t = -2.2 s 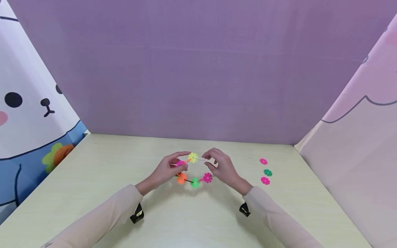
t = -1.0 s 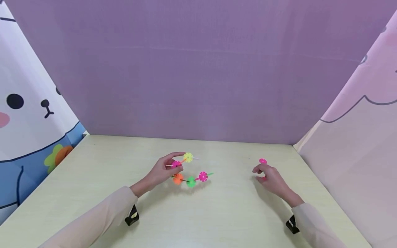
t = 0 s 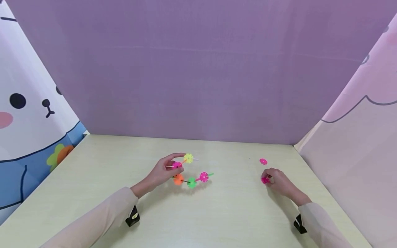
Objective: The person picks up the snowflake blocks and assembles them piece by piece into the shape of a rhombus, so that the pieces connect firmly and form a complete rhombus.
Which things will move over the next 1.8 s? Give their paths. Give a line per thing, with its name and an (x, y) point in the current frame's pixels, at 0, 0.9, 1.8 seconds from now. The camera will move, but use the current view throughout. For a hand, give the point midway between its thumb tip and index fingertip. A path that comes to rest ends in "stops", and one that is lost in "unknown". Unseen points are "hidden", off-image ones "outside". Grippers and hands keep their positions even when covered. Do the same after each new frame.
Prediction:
pink snowflake block: (265, 180) (263, 177) (234, 167)
right hand: (264, 183) (262, 174) (235, 165)

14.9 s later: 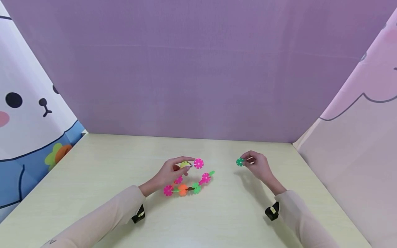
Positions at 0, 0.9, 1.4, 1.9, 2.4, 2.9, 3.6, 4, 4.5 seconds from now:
dark green snowflake block: (240, 162) (212, 165) (209, 166) (208, 166) (205, 167) stops
right hand: (241, 161) (212, 164) (209, 165) (208, 166) (206, 167) stops

